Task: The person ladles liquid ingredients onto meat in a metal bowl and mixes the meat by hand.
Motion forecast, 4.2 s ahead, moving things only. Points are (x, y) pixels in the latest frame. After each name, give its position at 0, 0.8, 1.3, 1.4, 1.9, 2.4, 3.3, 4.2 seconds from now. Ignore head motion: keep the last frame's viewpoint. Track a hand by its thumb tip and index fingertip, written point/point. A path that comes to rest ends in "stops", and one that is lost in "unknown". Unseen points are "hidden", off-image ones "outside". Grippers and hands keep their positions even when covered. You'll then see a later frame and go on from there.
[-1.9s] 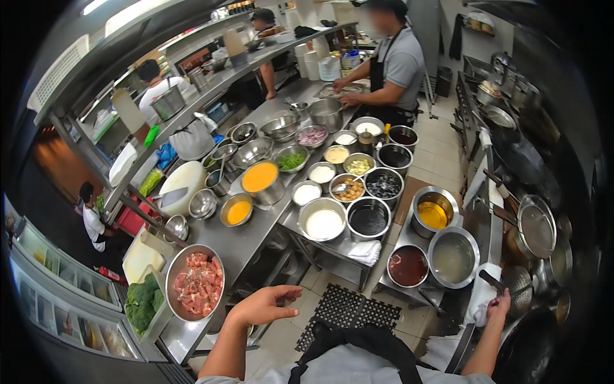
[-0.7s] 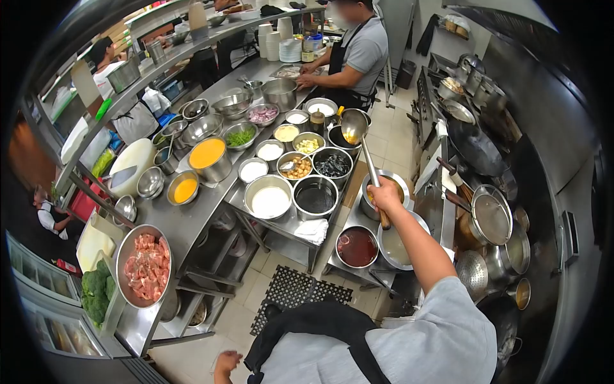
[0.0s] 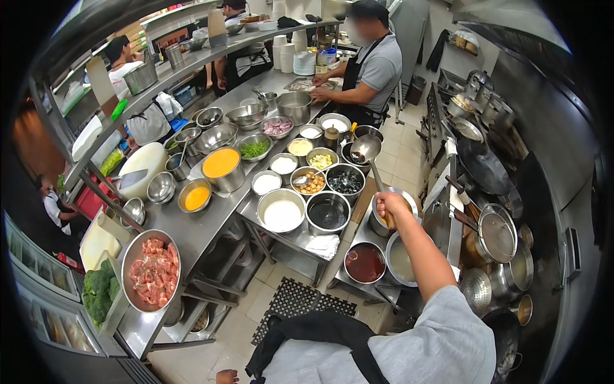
long steel ladle with wooden handle: (376, 175) (377, 169) (324, 189) (288, 208) (153, 291) (151, 278) (496, 325) (456, 285)
left hand: (238, 374)/(237, 371) (249, 375)/(250, 376) (245, 383)/(247, 380) (241, 382)/(242, 376) outside/(237, 383) outside (231, 362)/(233, 355) (238, 378)/(235, 377)
right hand: (376, 194)/(379, 198) (383, 178)/(387, 187) (364, 212)/(352, 213) (337, 232)/(320, 230) (178, 304)/(180, 303) (189, 308)/(174, 290) (475, 367)/(471, 358) (461, 294)/(468, 297)

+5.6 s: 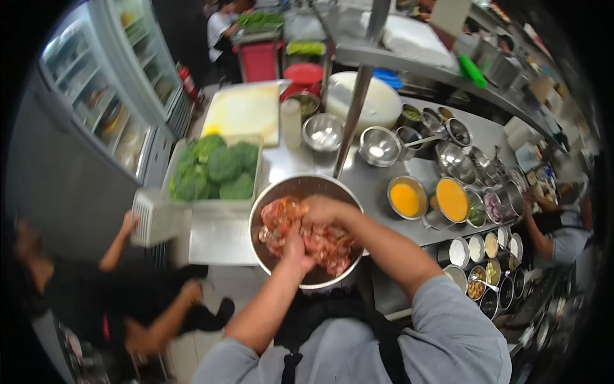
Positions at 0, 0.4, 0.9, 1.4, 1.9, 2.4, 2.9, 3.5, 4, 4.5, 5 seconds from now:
left hand: (300, 220)/(315, 219) (283, 217)/(291, 213) (276, 214)/(301, 217) (269, 219)/(296, 214) (271, 207)/(287, 210) (299, 217)/(297, 214) (283, 198)/(294, 196) (309, 192)/(302, 188) (296, 227)/(305, 232) (297, 221)/(307, 222) (289, 233)/(291, 234)
right hand: (304, 227)/(303, 222) (332, 216)/(332, 198) (303, 222)/(308, 197) (290, 209)/(287, 217) (326, 206)/(329, 212) (311, 228)/(312, 220) (297, 205)/(292, 213) (321, 214)/(311, 203) (310, 232)/(310, 237) (312, 225)/(305, 227) (326, 231)/(322, 221)

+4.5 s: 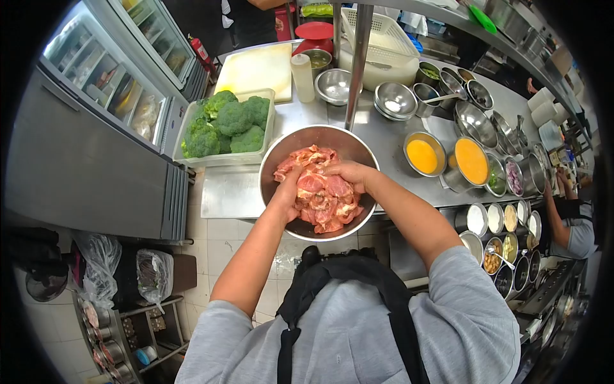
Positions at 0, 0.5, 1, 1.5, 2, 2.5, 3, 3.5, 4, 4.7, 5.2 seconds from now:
pile of raw meat slices: (319, 189) (317, 186) (319, 185) (316, 182) (317, 181) (319, 183) (320, 176) (326, 185) (324, 184) (331, 178) (329, 182)
left hand: (305, 169)/(316, 172) (298, 184)/(301, 185) (288, 183)/(282, 175) (320, 214)/(317, 215) (313, 177)/(311, 179) (298, 173)/(304, 175) (304, 161)/(313, 164) (322, 165)/(329, 173) (303, 164)/(318, 166) (308, 154)/(325, 162) (318, 167)/(331, 173)
right hand: (320, 174)/(315, 176) (335, 181)/(332, 171) (339, 174)/(337, 171) (335, 191)/(334, 190) (315, 192)/(316, 171) (326, 159)/(322, 144) (325, 158)/(316, 153) (329, 172)/(322, 187) (328, 164)/(329, 141) (336, 175)/(333, 154) (336, 178)/(331, 176)

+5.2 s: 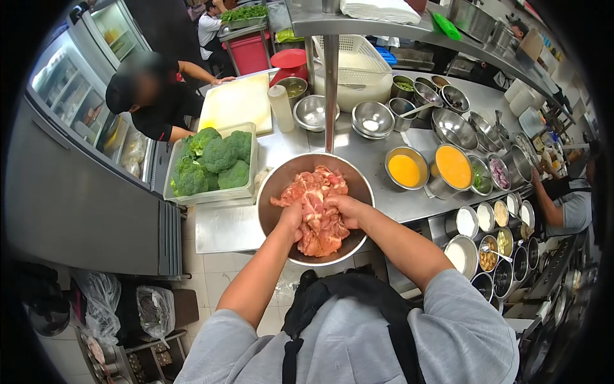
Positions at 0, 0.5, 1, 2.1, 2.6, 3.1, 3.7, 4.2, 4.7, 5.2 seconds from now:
left hand: (303, 196)/(317, 200) (289, 191)/(279, 182) (295, 189)/(309, 186) (302, 196)/(301, 176) (290, 200)/(300, 202) (297, 202)/(303, 197) (289, 189)/(317, 193) (270, 178)/(278, 184) (299, 195)/(301, 187) (291, 203)/(287, 196)
right hand: (321, 205)/(316, 204) (307, 190)/(312, 178) (314, 196)/(310, 189) (321, 193)/(316, 188) (319, 190)/(332, 180) (321, 207)/(306, 185) (304, 193)/(301, 202) (327, 190)/(326, 184) (313, 210)/(306, 204) (312, 180)/(308, 157)

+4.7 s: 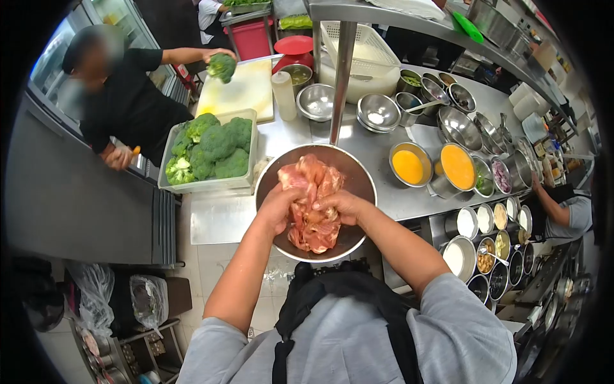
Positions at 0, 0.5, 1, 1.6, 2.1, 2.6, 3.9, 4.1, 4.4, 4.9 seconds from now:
pile of raw meat slices: (312, 202) (313, 203) (318, 205) (315, 200) (320, 207) (329, 207) (311, 202) (316, 205) (321, 207) (322, 203)
left hand: (303, 189)/(304, 180) (294, 197)/(289, 189) (309, 186)/(326, 188) (314, 223)/(310, 217) (306, 178)/(307, 179) (321, 200)/(325, 183) (308, 199)/(290, 176) (291, 195)/(300, 197) (302, 182)/(324, 186) (293, 168)/(295, 172)
right hand: (316, 205)/(308, 198) (316, 173)/(313, 149) (315, 192)/(312, 193) (326, 203)/(333, 189) (319, 194)/(324, 182) (324, 190)/(314, 172) (329, 193)/(330, 173) (323, 186)/(330, 165) (311, 189)/(308, 197) (344, 180)/(336, 183)

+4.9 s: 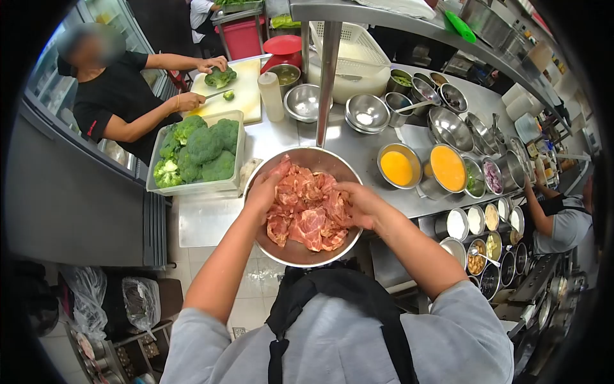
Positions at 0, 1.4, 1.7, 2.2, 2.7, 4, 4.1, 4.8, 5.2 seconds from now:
left hand: (278, 172)/(281, 175) (302, 197)/(304, 185) (303, 205)/(278, 184) (293, 190)/(301, 189) (281, 201)/(282, 200) (305, 203)/(302, 185) (298, 201)/(299, 185) (294, 196)/(298, 184) (300, 199)/(304, 190)
right hand: (329, 184)/(322, 186) (311, 196)/(297, 182) (317, 200)/(310, 170) (305, 199)/(298, 196) (321, 197)/(320, 185) (307, 184)/(304, 176) (310, 190)/(308, 182) (307, 197)/(304, 196) (316, 177)/(310, 178)

